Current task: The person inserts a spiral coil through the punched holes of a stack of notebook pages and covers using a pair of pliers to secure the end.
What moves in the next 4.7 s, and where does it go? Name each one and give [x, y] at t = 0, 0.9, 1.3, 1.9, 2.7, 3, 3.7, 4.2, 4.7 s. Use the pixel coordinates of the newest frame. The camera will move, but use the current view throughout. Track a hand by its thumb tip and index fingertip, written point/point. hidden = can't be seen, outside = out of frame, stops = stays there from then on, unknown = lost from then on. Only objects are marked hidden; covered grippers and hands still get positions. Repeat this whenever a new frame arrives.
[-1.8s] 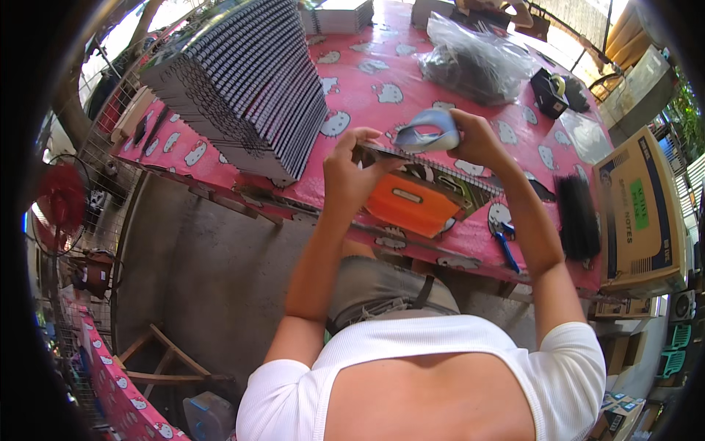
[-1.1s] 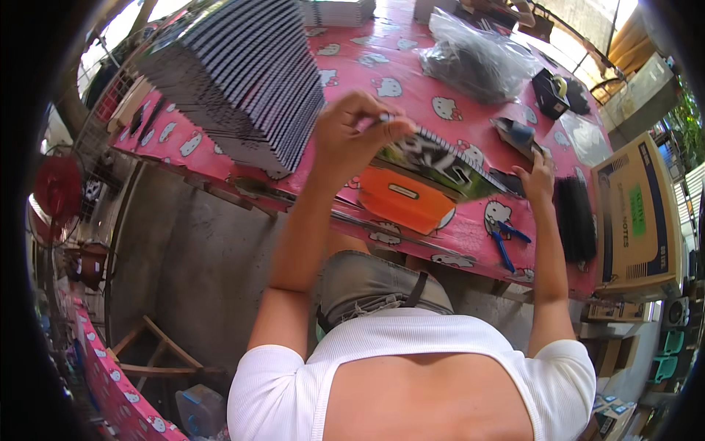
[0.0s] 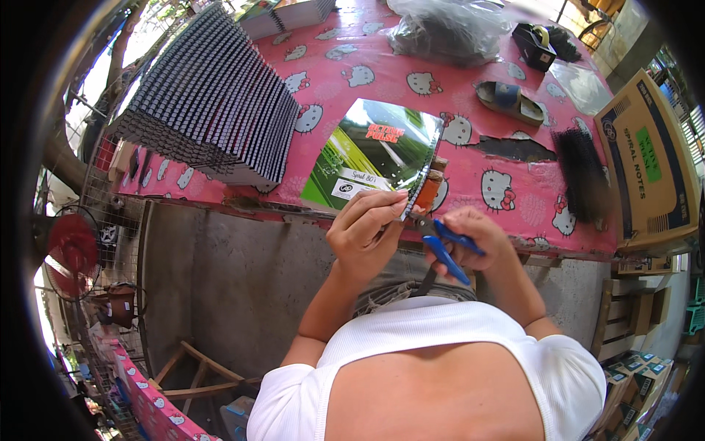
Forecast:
green spiral notebook: [374, 157] [151, 71] [168, 51] [154, 62] stops
blue-handled pliers: [443, 243] hidden hidden [514, 206] [474, 180] [291, 104] [159, 82] [177, 76] [186, 82]
orange binding stand: [431, 187] [431, 187] [431, 187] [409, 117] [419, 79] stops
left hand: [403, 209]/[402, 202] [75, 145]/[89, 135] [106, 87]/[118, 103] [155, 103]/[121, 94] [137, 114]/[120, 109] [147, 104]/[133, 95] [141, 107]/[134, 101] [136, 110]/[131, 116] [115, 138]/[115, 138]
right hand: [447, 227]/[426, 228] outside [207, 3]/outside [436, 122]/[420, 84] [473, 193]/[477, 168] [294, 123]/[297, 88] [166, 97]/[178, 56] [170, 103]/[230, 65] [182, 111]/[240, 75]

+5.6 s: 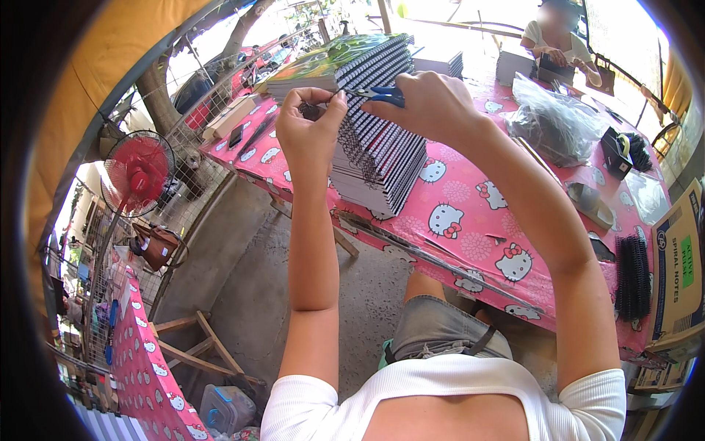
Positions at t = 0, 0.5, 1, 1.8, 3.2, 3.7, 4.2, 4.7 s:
blue-handled pliers: [380, 96] [411, 119] [527, 225] [518, 224] [522, 208] [568, 202] hidden [565, 230]
bunch of black coil offcuts: [313, 110] [390, 178] [442, 229] hidden [428, 214] [433, 214] hidden hidden
left hand: [342, 95]/[328, 101] [286, 111]/[283, 112] [439, 214]/[447, 212] [443, 205]/[441, 204] [437, 207]/[437, 203] [442, 207]/[443, 203] [453, 218]/[458, 216] [447, 219]/[453, 217]
right hand: [368, 113]/[414, 110] [393, 132]/[430, 134] [539, 205]/[509, 225] [528, 199]/[494, 224] [534, 195]/[503, 209] [588, 194]/[553, 191] unknown

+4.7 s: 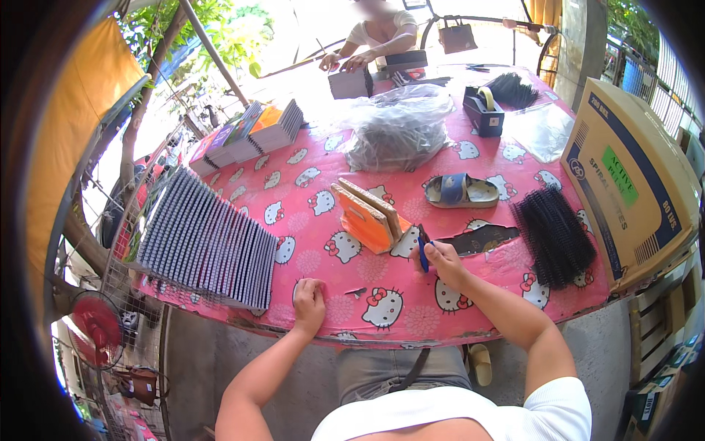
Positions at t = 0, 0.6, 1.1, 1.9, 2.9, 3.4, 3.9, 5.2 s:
blue-handled pliers: [424, 248] [426, 241] [431, 237] [432, 238] [559, 234] [225, 251] [185, 241] [196, 249]
bunch of black coil offcuts: hidden hidden hidden hidden [302, 293] [167, 317] [157, 278] [159, 279]
left hand: [317, 286]/[321, 283] [321, 285]/[321, 279] [310, 284]/[303, 276] [302, 280]/[304, 283] [309, 284]/[306, 281] [172, 294]/[165, 295] [163, 267]/[156, 268] [164, 265]/[155, 268]
right hand: [427, 246]/[414, 258] [429, 233]/[416, 246] [435, 227]/[419, 245] [437, 227]/[421, 243] [601, 238]/[552, 204] [215, 272]/[240, 247] [181, 264]/[203, 223] [190, 269]/[219, 240]

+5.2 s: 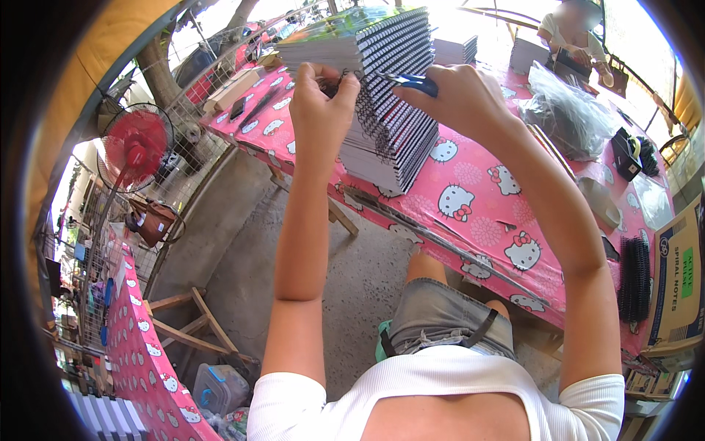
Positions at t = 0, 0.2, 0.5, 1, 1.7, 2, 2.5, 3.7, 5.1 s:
blue-handled pliers: [412, 84] [406, 84] [407, 82] [408, 92] [415, 105] [416, 116] [419, 118] [421, 127] [416, 134]
bunch of black coil offcuts: [329, 85] [340, 84] [341, 85] [342, 91] [344, 102] [339, 111] [350, 116] [359, 130] [362, 134]
left hand: [356, 73]/[332, 71] [370, 79]/[344, 77] [366, 83]/[344, 80] [366, 90]/[343, 83] [371, 97]/[348, 89] [370, 106]/[344, 97] [378, 111]/[354, 104] [382, 131]/[359, 118] [383, 135]/[363, 123]
right hand: [395, 96]/[438, 93] [391, 96]/[430, 90] [390, 97]/[433, 92] [391, 105]/[432, 106] [401, 114]/[436, 109] [402, 128]/[438, 126] [405, 126]/[437, 113] [408, 140]/[440, 118] [403, 142]/[437, 134]

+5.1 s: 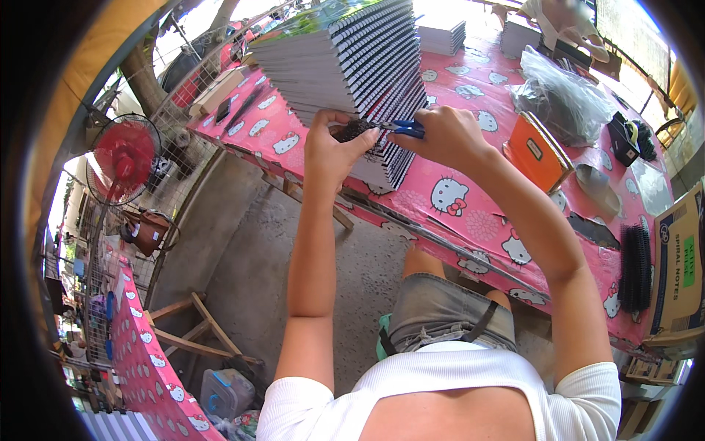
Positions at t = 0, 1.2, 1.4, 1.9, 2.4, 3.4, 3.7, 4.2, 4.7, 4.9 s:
blue-handled pliers: [404, 128] [412, 138] [408, 144] [408, 142] [472, 177] [495, 211] [481, 184] [450, 140] [386, 46] [389, 48]
bunch of black coil offcuts: [347, 131] [354, 143] [348, 149] [354, 150] [353, 176] hidden hidden hidden hidden hidden
left hand: [369, 132]/[347, 120] [379, 143]/[356, 133] [375, 146]/[349, 138] [378, 148]/[353, 137] [349, 164]/[348, 153] [587, 90]/[570, 58] [567, 93]/[569, 59] outside [391, 14]/[387, 16] [394, 11]/[390, 15]
right hand: [390, 137]/[426, 126] [401, 147]/[431, 129] [401, 163]/[432, 151] [403, 154]/[432, 141] [473, 161]/[462, 187] [488, 164]/[464, 187] [491, 161]/[465, 186] [460, 135]/[450, 137] [382, 60]/[400, 31] [396, 54]/[406, 40]

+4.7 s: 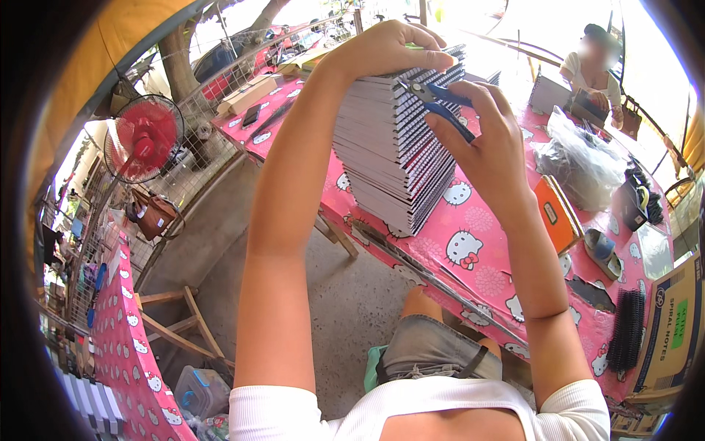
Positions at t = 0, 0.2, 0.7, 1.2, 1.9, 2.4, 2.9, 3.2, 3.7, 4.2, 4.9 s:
blue-handled pliers: [438, 103] [437, 102] [433, 119] [441, 130] [431, 140] [427, 145] [431, 150] [425, 166] [430, 169] [424, 173] [424, 179]
left hand: [445, 67]/[439, 66] [450, 65]/[442, 65] [448, 72]/[429, 83] [463, 70]/[428, 96] [451, 75]/[434, 89] [435, 46]/[435, 35] [431, 52]/[438, 41] [433, 53]/[440, 44] [436, 52]/[440, 45] [443, 53]/[454, 48] [436, 52]/[446, 45]
right hand: [432, 117]/[454, 90] [445, 112]/[454, 96] [423, 131]/[447, 107] [432, 144]/[454, 122] [419, 150]/[439, 129] [414, 157]/[436, 134] [422, 162]/[443, 136] [434, 147]/[422, 164] [439, 150]/[425, 165] [431, 164]/[430, 172] [428, 173]/[425, 180]

